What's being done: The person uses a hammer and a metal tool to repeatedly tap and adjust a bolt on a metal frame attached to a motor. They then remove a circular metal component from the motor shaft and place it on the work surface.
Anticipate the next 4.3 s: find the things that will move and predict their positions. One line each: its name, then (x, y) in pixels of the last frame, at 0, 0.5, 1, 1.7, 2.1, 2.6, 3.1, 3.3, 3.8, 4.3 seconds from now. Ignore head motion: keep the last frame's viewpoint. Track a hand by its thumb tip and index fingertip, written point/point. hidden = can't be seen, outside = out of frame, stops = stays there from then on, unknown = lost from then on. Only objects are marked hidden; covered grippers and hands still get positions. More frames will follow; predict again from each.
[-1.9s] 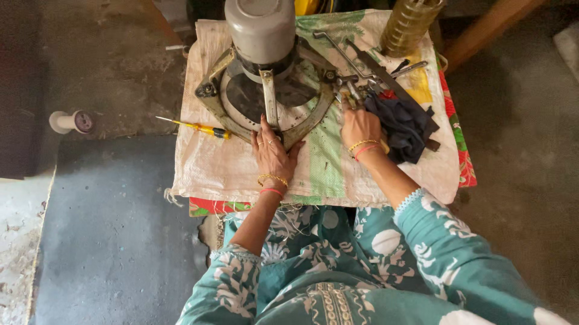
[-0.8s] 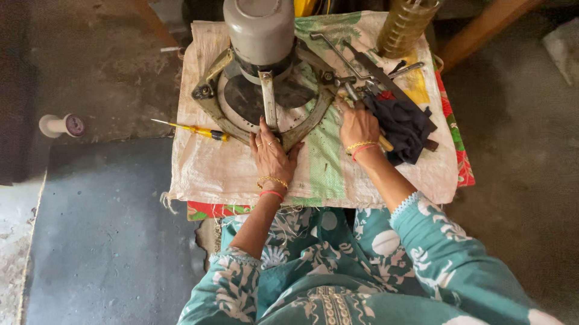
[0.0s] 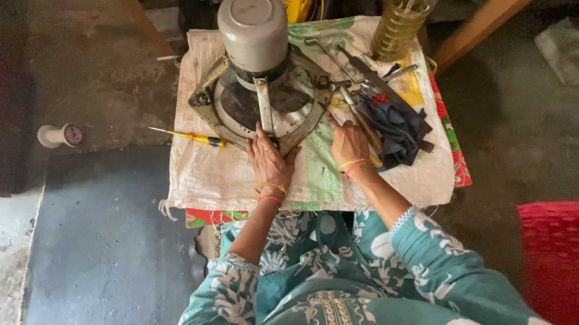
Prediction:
yellow-handled knife: (344, 132) (351, 133) (351, 131) (347, 119) (355, 120) (352, 115) (351, 113) (353, 121) (344, 120) (352, 125)
right hand: (342, 136)/(330, 113) (341, 129)/(331, 112) (343, 129)/(334, 111) (342, 121)/(338, 103) (346, 116)/(337, 101) (342, 112)/(332, 101) (343, 113)/(331, 101) (342, 118)/(331, 104) (340, 120)/(333, 100) (344, 123)/(345, 102)

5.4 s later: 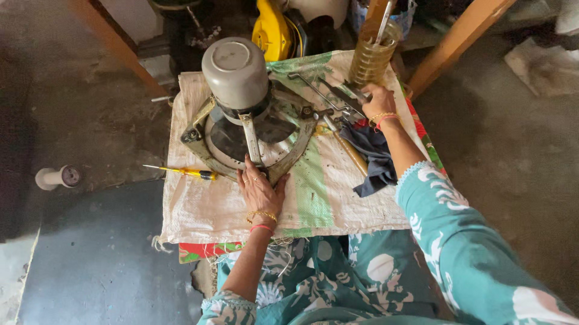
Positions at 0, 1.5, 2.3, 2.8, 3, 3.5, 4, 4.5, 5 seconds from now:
yellow-handled knife: (373, 101) (369, 103) (385, 110) (389, 117) (371, 136) (363, 132) (366, 106) (384, 107) (327, 154)
right hand: (363, 99)/(363, 90) (362, 104)/(353, 93) (376, 115)/(365, 106) (387, 111)/(379, 105) (370, 126)/(361, 119) (362, 126)/(358, 119) (360, 102)/(352, 95) (369, 102)/(365, 97) (323, 154)/(316, 139)

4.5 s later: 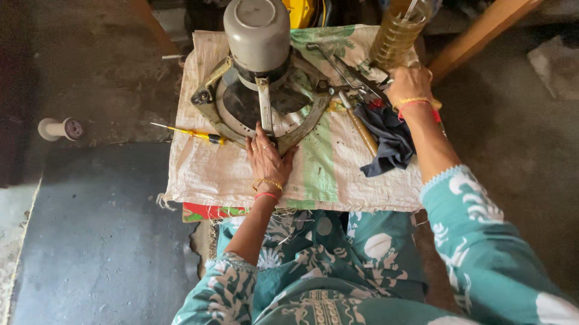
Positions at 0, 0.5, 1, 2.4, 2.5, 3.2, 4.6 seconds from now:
yellow-handled knife: (407, 87) (344, 129) (353, 147) (353, 147) (353, 147) (349, 130) (353, 135)
left hand: (297, 146)/(255, 121) (297, 147)/(258, 121) (310, 122)/(289, 89) (303, 110)/(279, 78) (303, 112)/(280, 79) (286, 132)/(252, 113) (282, 135)/(257, 116)
right hand: (391, 81)/(387, 76) (338, 130)/(332, 113) (303, 105)/(313, 70) (315, 122)/(329, 91) (315, 126)/(328, 97) (340, 119)/(333, 111) (336, 129)/(333, 117)

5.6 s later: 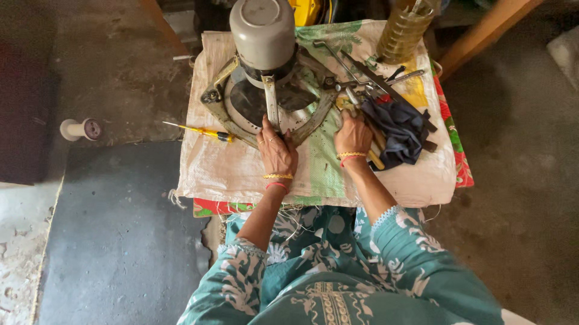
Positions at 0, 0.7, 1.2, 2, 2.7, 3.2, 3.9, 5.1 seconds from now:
yellow-handled knife: (356, 137) (352, 132) (352, 133) (345, 133) (345, 131) (345, 127) (347, 135) (336, 138)
left hand: (286, 132)/(262, 115) (286, 132)/(262, 115) (285, 132)/(261, 116) (284, 133)/(261, 117) (295, 137)/(260, 118) (303, 140)/(260, 116) (305, 137)/(300, 112) (300, 130)/(276, 108)
right hand: (342, 127)/(344, 118) (340, 121)/(342, 114) (337, 126)/(338, 117) (335, 124)/(331, 111) (332, 123)/(330, 112) (331, 122)/(329, 113) (308, 132)/(306, 103) (331, 136)/(319, 121)

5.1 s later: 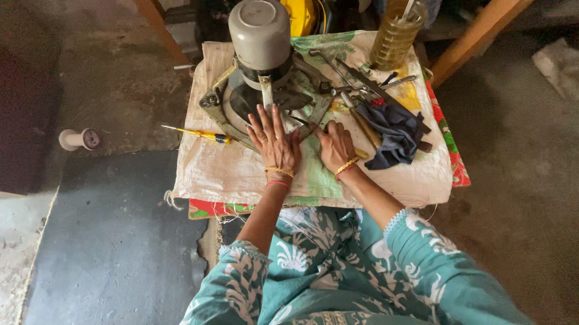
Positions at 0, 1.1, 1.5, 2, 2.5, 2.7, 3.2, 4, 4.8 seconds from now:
yellow-handled knife: (332, 137) (345, 129) (346, 122) (349, 124) (350, 124) (354, 125) stops
left hand: (296, 129)/(273, 106) (283, 114)/(255, 94) (281, 96)/(232, 86) (273, 95)/(252, 88) (273, 97)/(259, 101) (275, 95)/(261, 99) stops
right hand: (327, 136)/(316, 121) (335, 124)/(330, 114) (337, 120)/(334, 108) (336, 114)/(337, 111) (339, 114)/(340, 112) (341, 117)/(340, 110) (356, 109)/(355, 110) (339, 113)/(337, 106) (338, 118)/(337, 110)

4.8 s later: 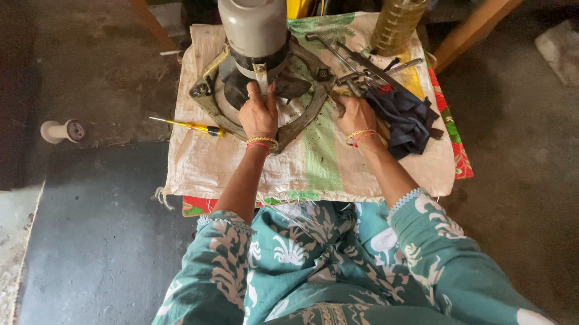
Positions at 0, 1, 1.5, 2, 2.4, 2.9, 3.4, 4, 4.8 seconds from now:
yellow-handled knife: (358, 116) (358, 116) (354, 119) (359, 116) (363, 111) (355, 114) (352, 120) (358, 113) (340, 127)
right hand: (336, 108)/(335, 100) (340, 109)/(336, 99) (337, 109)/(334, 102) (335, 111)/(333, 101) (340, 107)/(332, 98) (337, 109)/(331, 96) (337, 110)/(323, 96) (338, 110)/(333, 102) (330, 127)/(316, 111)

